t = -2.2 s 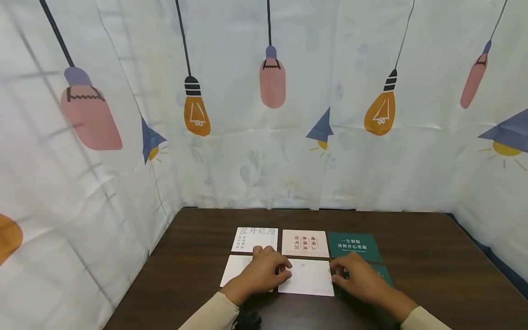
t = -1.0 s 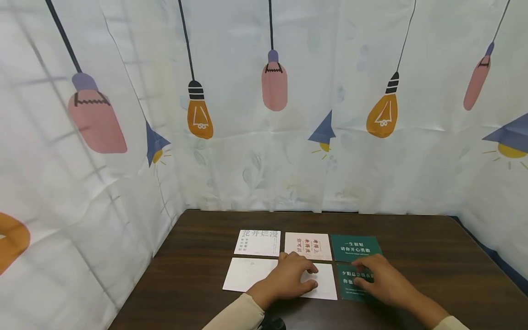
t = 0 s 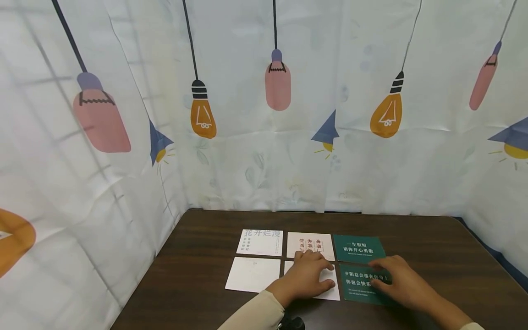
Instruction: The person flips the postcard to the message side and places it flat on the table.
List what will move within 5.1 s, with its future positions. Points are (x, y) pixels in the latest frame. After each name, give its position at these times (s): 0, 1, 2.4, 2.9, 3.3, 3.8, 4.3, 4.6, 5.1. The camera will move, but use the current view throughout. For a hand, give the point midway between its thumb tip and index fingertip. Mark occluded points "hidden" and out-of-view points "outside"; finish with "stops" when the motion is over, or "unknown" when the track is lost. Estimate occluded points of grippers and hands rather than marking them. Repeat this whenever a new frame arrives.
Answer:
left hand: (328, 281) (335, 282) (338, 280) (338, 279) (338, 279) (338, 279) (338, 280) (339, 279) (339, 273)
right hand: (364, 279) (374, 282) (382, 284) (383, 284) (384, 283) (385, 283) (385, 283) (386, 282) (391, 276)

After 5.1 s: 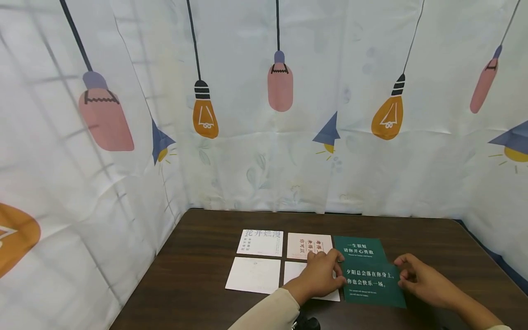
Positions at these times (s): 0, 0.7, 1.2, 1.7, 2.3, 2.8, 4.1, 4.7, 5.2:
green postcard with white text and white back: (371, 282) (372, 279) (373, 276) (373, 273) (374, 272) (375, 272) (377, 275) (377, 278) (375, 281)

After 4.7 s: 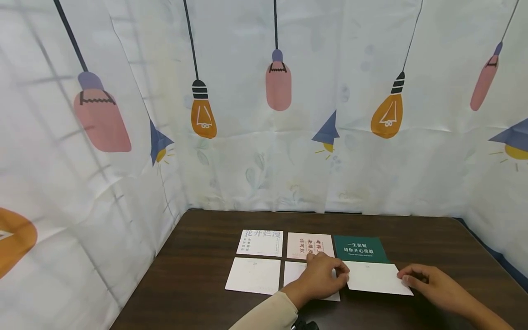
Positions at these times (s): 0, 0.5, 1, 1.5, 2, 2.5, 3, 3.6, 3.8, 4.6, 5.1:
left hand: (343, 278) (343, 283) (344, 285) (343, 287) (344, 288) (344, 289) (343, 288) (337, 280) (334, 278) (320, 270) (310, 265)
right hand: (397, 280) (394, 286) (394, 289) (392, 292) (391, 293) (391, 296) (392, 297) (384, 286) (377, 282) (367, 271) (357, 267)

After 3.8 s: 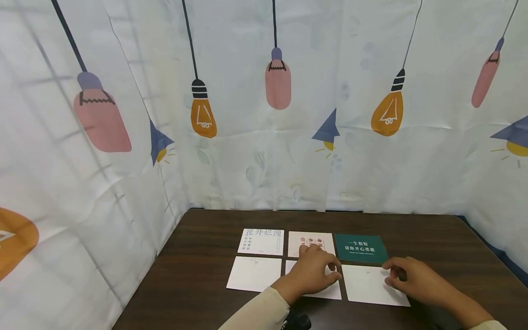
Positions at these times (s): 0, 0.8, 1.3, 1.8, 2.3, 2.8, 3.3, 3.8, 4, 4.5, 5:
left hand: (335, 277) (321, 268) (311, 263) (301, 259) (295, 256) (285, 252) (273, 249) (263, 248) (260, 247) (253, 245) (244, 242)
right hand: (379, 281) (368, 269) (358, 266) (349, 261) (340, 260) (333, 257) (328, 253) (321, 251) (319, 250) (315, 250) (308, 248)

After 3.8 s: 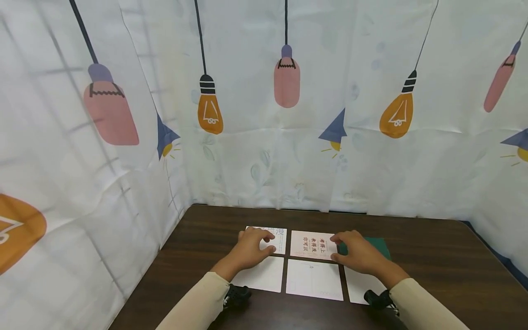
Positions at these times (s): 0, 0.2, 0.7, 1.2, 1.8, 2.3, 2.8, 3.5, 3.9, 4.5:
left hand: (266, 246) (263, 246) (256, 243) (247, 240) (241, 239) (237, 238) stops
right hand: (325, 252) (322, 251) (318, 250) (311, 248) (306, 248) (300, 247) (294, 246) (286, 243) (281, 241) (277, 241)

